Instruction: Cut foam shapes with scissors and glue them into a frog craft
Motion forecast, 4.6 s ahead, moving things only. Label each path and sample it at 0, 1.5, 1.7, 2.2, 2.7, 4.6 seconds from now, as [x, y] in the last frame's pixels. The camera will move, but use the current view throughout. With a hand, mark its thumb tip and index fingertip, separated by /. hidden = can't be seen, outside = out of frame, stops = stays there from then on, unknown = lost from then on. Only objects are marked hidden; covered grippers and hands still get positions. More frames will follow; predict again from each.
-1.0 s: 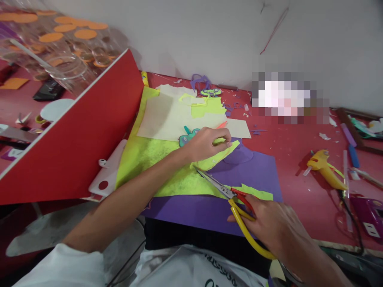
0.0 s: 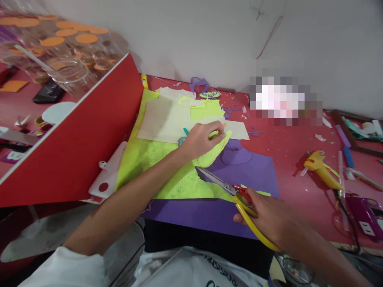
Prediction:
large scissors with yellow and red handles: [236, 195] [231, 191] [231, 190] [230, 190] [230, 187] [283, 167]
small neon yellow-green foam piece: [213, 151] [212, 148] [212, 148] [211, 146] [213, 148] [225, 173]
left hand: [223, 135]/[221, 137] [221, 132]/[219, 134] [220, 132]/[219, 134] [218, 130]/[217, 133] [221, 131]/[219, 133] [241, 171]/[238, 170]
right hand: [237, 212]/[244, 204] [228, 202]/[239, 198] [228, 202]/[239, 198] [228, 202]/[241, 198] [228, 203]/[241, 197] [273, 179]/[281, 186]

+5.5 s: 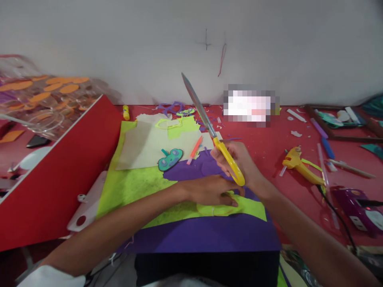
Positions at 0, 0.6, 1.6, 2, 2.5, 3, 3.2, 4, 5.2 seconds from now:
large scissors with yellow and red handles: [215, 139] [219, 139] [227, 144] [223, 146] stops
small neon yellow-green foam piece: [217, 207] [193, 174] [202, 99] [201, 92] [203, 92] [203, 92] [203, 91] [201, 91] [209, 97]
left hand: [239, 208]/[242, 201] [200, 171]/[210, 170] [207, 98]/[196, 91] [202, 92]/[192, 86] [206, 91]/[196, 84] [205, 90]/[196, 83] [205, 90]/[196, 83] [205, 89]/[193, 79] [210, 96]/[202, 82]
right hand: [207, 149]/[219, 159] [217, 150]/[216, 164] [230, 151]/[212, 156] [221, 155]/[213, 160] [218, 157]/[213, 163] [218, 157]/[213, 163] [218, 157]/[214, 164] [215, 157]/[216, 165] [219, 157]/[210, 158]

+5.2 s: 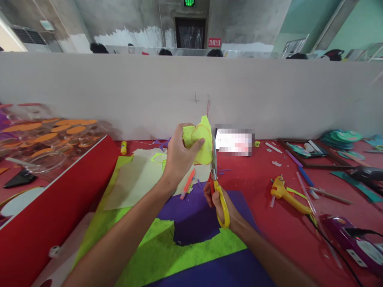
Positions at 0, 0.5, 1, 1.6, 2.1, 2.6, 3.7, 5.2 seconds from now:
left hand: [201, 140]/[195, 130] [203, 141]/[196, 131] [201, 140]/[195, 131] [200, 139]/[193, 129] [205, 143]/[196, 124] [209, 147]/[203, 127] [207, 144]/[200, 126] [199, 140]/[197, 123]
right hand: [212, 191]/[205, 192] [215, 191]/[209, 195] [213, 190]/[210, 197] [210, 190]/[211, 198] [214, 191]/[207, 193] [218, 188]/[209, 191] [218, 188]/[214, 195] [215, 188]/[208, 191]

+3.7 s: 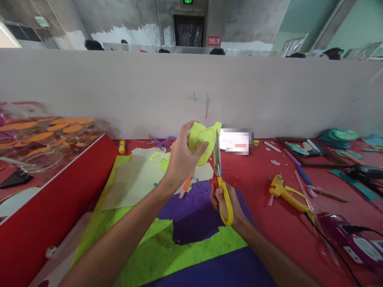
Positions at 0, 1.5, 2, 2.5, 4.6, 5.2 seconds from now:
small neon yellow-green foam piece: [203, 141] [198, 136] [201, 139] [199, 139] [191, 129] [194, 130]
left hand: [206, 143]/[199, 125] [198, 139]/[196, 121] [202, 145]/[202, 127] [201, 143]/[201, 126] [191, 133]/[181, 109] [207, 137]/[204, 130]
right hand: [217, 187]/[213, 194] [214, 188]/[207, 190] [218, 187]/[211, 191] [216, 188]/[211, 191] [210, 189]/[216, 196] unknown

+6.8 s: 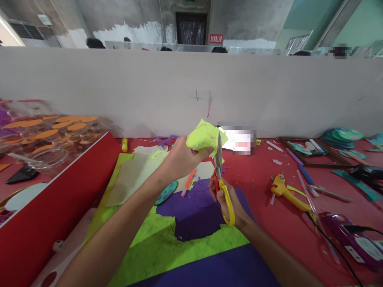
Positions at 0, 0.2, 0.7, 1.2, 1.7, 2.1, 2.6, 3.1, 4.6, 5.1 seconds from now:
small neon yellow-green foam piece: [204, 137] [204, 136] [203, 136] [204, 136] [203, 133] [202, 131] [201, 129] [201, 127] [201, 123] [211, 129]
left hand: [211, 148]/[210, 150] [212, 148]/[209, 150] [214, 148]/[212, 150] [213, 145]/[210, 149] [211, 142]/[207, 149] [208, 137]/[207, 147] [204, 135]/[199, 147] [201, 135]/[198, 147] [197, 132]/[195, 141] [205, 138]/[200, 147]
right hand: [218, 191]/[210, 189] [218, 191]/[212, 192] [221, 191]/[212, 191] [220, 188]/[214, 191] [218, 188]/[214, 192] [215, 187]/[216, 193] [216, 189]/[217, 195] [214, 190]/[217, 196] [209, 192]/[212, 195] [211, 191]/[208, 189]

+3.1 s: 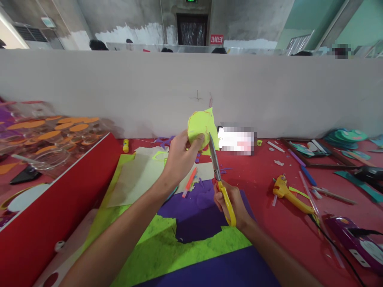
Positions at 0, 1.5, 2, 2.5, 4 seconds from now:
small neon yellow-green foam piece: [202, 128] [202, 124] [212, 130] [216, 135] [218, 137]
left hand: [202, 136]/[199, 148] [199, 133]/[196, 142] [206, 139]/[201, 148] [211, 144]/[206, 152] [215, 147]/[209, 156]
right hand: [215, 191]/[218, 198] [210, 193]/[213, 197] [212, 192]/[209, 190] [216, 191]/[211, 189] [217, 191]/[215, 193]

